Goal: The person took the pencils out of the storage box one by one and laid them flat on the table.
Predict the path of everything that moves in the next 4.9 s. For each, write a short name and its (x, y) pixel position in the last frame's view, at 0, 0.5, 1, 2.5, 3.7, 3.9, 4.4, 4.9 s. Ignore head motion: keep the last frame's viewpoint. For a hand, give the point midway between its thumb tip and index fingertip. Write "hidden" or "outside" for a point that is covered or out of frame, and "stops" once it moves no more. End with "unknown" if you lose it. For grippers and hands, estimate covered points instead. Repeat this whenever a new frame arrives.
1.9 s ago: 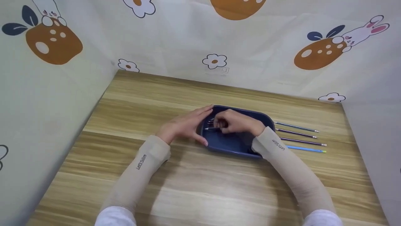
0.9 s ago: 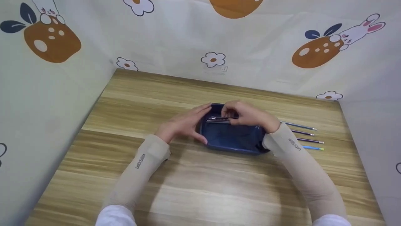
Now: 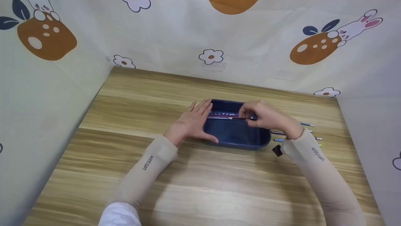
black pencil: (252, 119) (267, 122) (283, 128) (298, 148) stops
right hand: (241, 120) (257, 124) (273, 130) (287, 150) (283, 144) (283, 140) (282, 131) (273, 123)

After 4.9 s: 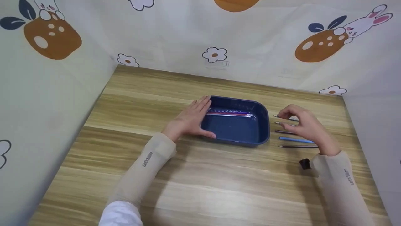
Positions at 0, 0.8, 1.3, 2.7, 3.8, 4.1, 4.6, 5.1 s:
right hand: (277, 122) (264, 114) (256, 107) (233, 94) (224, 103) (221, 109) (218, 117) (216, 119)

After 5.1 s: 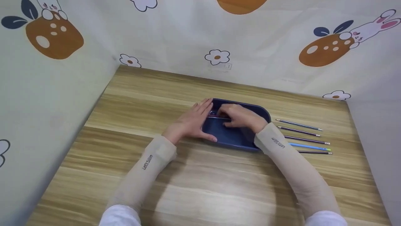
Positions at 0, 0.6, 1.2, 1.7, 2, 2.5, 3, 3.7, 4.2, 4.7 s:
teal pencil: (230, 119) (230, 122) (229, 122) (232, 119) (235, 118) (239, 112) (250, 113) (277, 127) (290, 139) (298, 151)
right hand: (217, 121) (219, 122) (219, 123) (222, 120) (226, 119) (231, 113) (243, 114) (270, 128) (283, 140) (289, 151)

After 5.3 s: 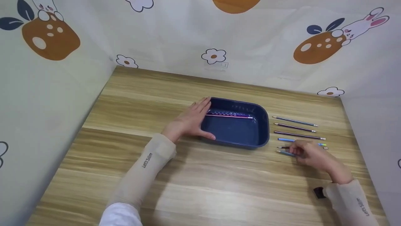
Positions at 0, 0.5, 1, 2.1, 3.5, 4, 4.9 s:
right hand: (292, 158) (295, 158) (296, 156) (293, 150) (276, 126) (267, 116) (244, 97)

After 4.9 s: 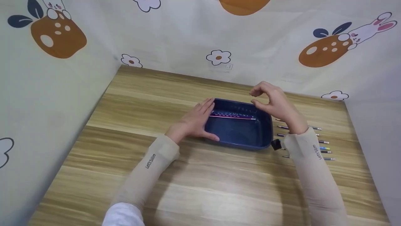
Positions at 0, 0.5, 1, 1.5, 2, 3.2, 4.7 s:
right hand: (249, 99) (238, 96) (233, 98) (230, 96) (225, 108) (218, 123) (222, 121)

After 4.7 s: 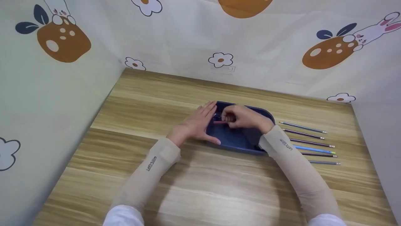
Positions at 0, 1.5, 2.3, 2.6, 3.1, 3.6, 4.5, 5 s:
red pencil: (237, 123) (272, 126) (298, 150) (304, 160) (312, 171) (315, 173) (321, 168) (321, 168)
right hand: (224, 124) (260, 127) (284, 151) (292, 161) (298, 172) (301, 174) (306, 170) (305, 166)

